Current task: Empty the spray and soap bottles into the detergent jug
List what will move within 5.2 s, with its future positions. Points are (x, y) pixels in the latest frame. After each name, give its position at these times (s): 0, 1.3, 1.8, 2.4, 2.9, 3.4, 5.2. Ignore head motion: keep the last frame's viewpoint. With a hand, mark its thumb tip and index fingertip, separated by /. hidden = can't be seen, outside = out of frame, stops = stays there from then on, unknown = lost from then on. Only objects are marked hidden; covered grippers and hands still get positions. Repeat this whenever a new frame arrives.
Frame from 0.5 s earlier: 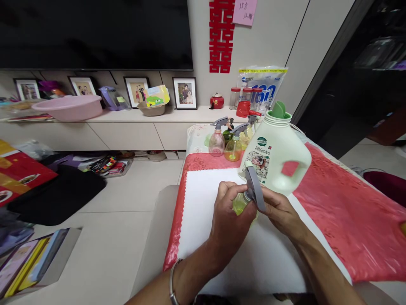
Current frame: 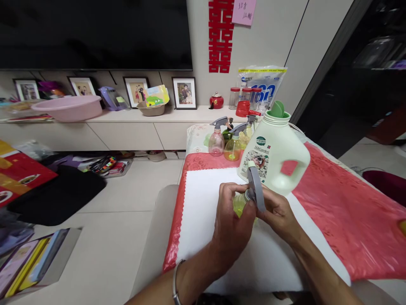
yellow spray bottle with grey trigger: (246, 201) (249, 200) (250, 200) (279, 202) (266, 194) (272, 206) (315, 143)
left hand: (253, 201)/(247, 193) (256, 201)/(254, 195) (263, 202)/(255, 195) (250, 195)/(265, 198) (244, 203)/(251, 186) (252, 223)/(256, 193) (246, 216)/(254, 206)
right hand: (250, 207)/(243, 189) (242, 215)/(238, 198) (243, 214)/(239, 201) (278, 215)/(271, 176) (314, 191)/(303, 168) (328, 201)/(326, 186) (332, 129)/(334, 124)

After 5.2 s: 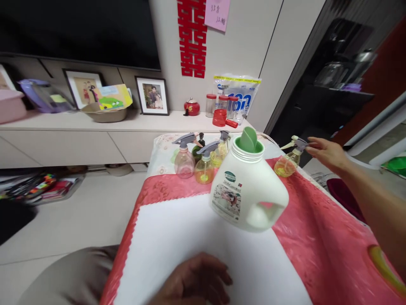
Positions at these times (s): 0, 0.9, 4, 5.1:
yellow spray bottle with grey trigger: (289, 162) (296, 172) stops
pale green detergent jug: (246, 185) (244, 191) (275, 204) (260, 203)
left hand: outside/(222, 276) (222, 295)/(227, 269) (122, 227)/(123, 229) (210, 173)/(199, 153)
right hand: (303, 149)/(305, 143) (260, 205)/(264, 197) (290, 210)/(296, 207) (279, 210)/(281, 206)

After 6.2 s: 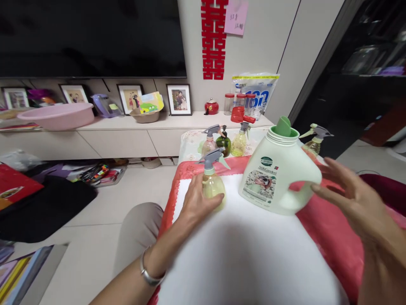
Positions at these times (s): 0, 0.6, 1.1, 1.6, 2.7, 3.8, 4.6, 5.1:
round yellow spray bottle: (213, 190) (223, 208) (228, 216) (231, 220) stops
grey and green spray head: (213, 159) (226, 183) (231, 193) (235, 198) (234, 195) (232, 197) (230, 205) (236, 205)
left hand: (220, 194)/(210, 179) (231, 216)/(219, 193) (237, 223)/(225, 199) (243, 226)/(233, 205) stops
right hand: (310, 185)/(321, 160) (235, 203)/(234, 193) (227, 210)/(233, 199) (226, 210)/(234, 204) (229, 209)/(236, 194) (227, 208)/(244, 176) (230, 210)/(246, 175) (227, 211)/(241, 175)

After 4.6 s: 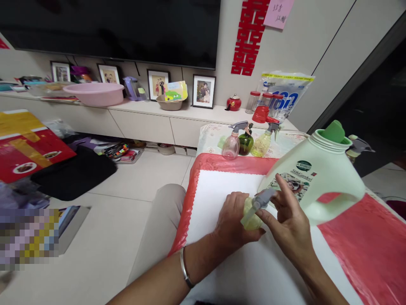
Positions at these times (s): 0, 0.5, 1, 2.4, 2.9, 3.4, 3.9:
round yellow spray bottle: (252, 215) (253, 215) (253, 215) (255, 215) (254, 215) (228, 190) (222, 187)
grey and green spray head: (261, 202) (270, 202) (270, 202) (283, 203) (370, 210) (287, 197) (245, 200)
left hand: (261, 226)/(256, 203) (260, 223)/(253, 203) (260, 226)/(253, 201) (263, 231)/(255, 201) (265, 237)/(252, 198) (237, 197)/(220, 175) (232, 191)/(213, 171)
right hand: (259, 206)/(279, 176) (256, 206)/(275, 175) (255, 207)/(272, 175) (267, 207)/(280, 178) (325, 198)/(369, 175) (281, 206)/(280, 186) (251, 206)/(250, 195)

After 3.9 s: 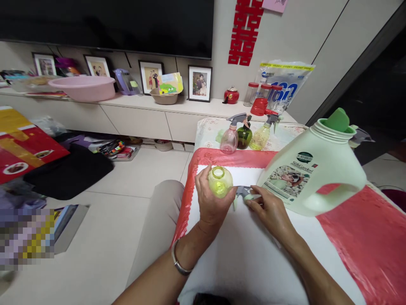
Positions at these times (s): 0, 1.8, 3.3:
round yellow spray bottle: (220, 182) (231, 188) (244, 194)
grey and green spray head: (244, 194) (219, 168) (219, 168)
left hand: (231, 186)/(211, 166) (240, 192)/(224, 169) (251, 207)/(239, 178)
right hand: (250, 200)/(249, 188) (235, 186)/(240, 187) (324, 183)/(338, 182)

